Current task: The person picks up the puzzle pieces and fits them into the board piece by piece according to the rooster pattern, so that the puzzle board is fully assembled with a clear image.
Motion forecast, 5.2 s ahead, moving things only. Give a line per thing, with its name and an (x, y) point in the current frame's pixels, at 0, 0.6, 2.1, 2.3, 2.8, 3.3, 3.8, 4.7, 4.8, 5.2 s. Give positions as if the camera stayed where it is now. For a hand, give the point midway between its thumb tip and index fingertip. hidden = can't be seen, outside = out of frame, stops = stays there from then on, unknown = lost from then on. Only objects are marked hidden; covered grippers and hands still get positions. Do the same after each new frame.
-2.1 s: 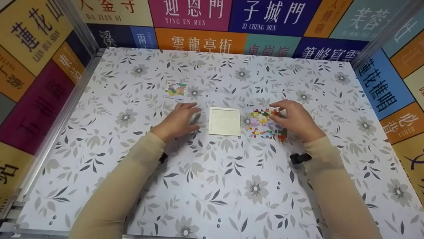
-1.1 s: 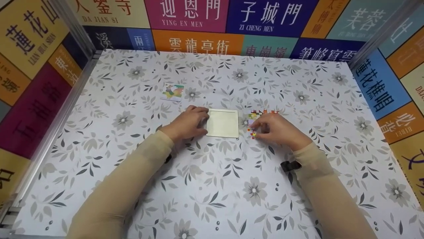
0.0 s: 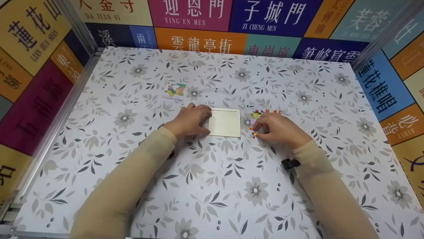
red, yellow and purple puzzle piece: (254, 133) (252, 130) (222, 120) (219, 119) (215, 114) stops
right hand: (260, 130) (257, 128) (228, 117) (225, 116) (222, 114) (221, 112) (222, 112) (232, 119) (233, 120) (239, 120)

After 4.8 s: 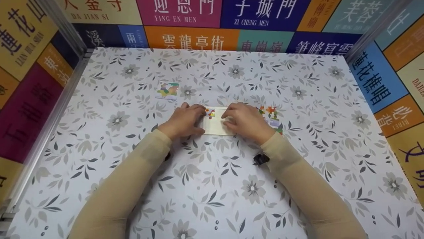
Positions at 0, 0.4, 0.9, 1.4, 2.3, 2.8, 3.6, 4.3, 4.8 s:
blue and teal puzzle piece: hidden hidden hidden hidden (260, 132) (262, 132) (258, 130) (246, 124) (235, 120)
right hand: (228, 118) (234, 118) (243, 117) (254, 120) (265, 128) (268, 130) (263, 127) (252, 122) (242, 117)

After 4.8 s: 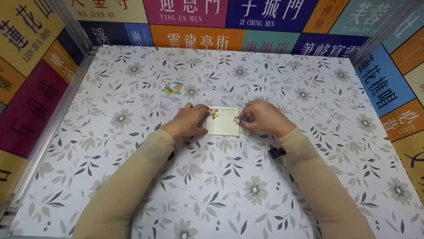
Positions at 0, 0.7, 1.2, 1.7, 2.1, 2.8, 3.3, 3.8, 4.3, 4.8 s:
blue and teal puzzle piece: (238, 120) (228, 115) (224, 113) stops
right hand: (246, 118) (235, 114) (229, 113) (228, 112) (226, 114) (227, 114) (227, 114) (231, 114) (250, 113) (265, 116)

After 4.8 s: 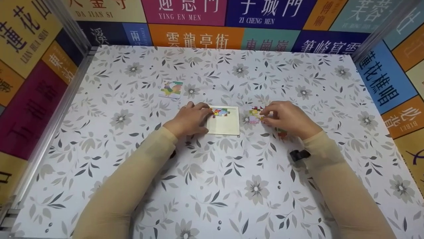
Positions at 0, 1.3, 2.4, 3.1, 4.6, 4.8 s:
green and orange-red puzzle piece: (282, 135) (283, 135) (270, 128) (258, 120) (234, 114) (233, 113)
right hand: (266, 115) (288, 131) (275, 124) (263, 117) (239, 112) (238, 111)

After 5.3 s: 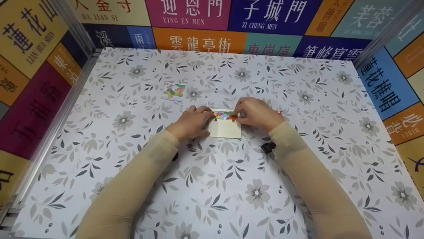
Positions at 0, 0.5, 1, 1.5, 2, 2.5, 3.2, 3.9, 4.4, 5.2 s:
yellow and dark green puzzle piece: (256, 114) (256, 114) (256, 114) (256, 114) (256, 114) (256, 114) (256, 114) (255, 114) (250, 114) (227, 121)
right hand: (238, 115) (239, 115) (237, 116) (236, 116) (244, 114) (252, 111) (258, 111) (259, 112) (255, 112) (233, 118)

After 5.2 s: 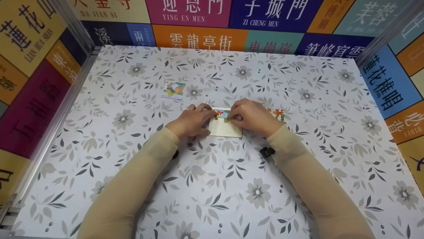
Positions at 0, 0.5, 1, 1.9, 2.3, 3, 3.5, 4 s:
yellow and dark green puzzle piece: (227, 120) (220, 122) (217, 122) stops
right hand: (234, 117) (227, 120) (223, 120) stops

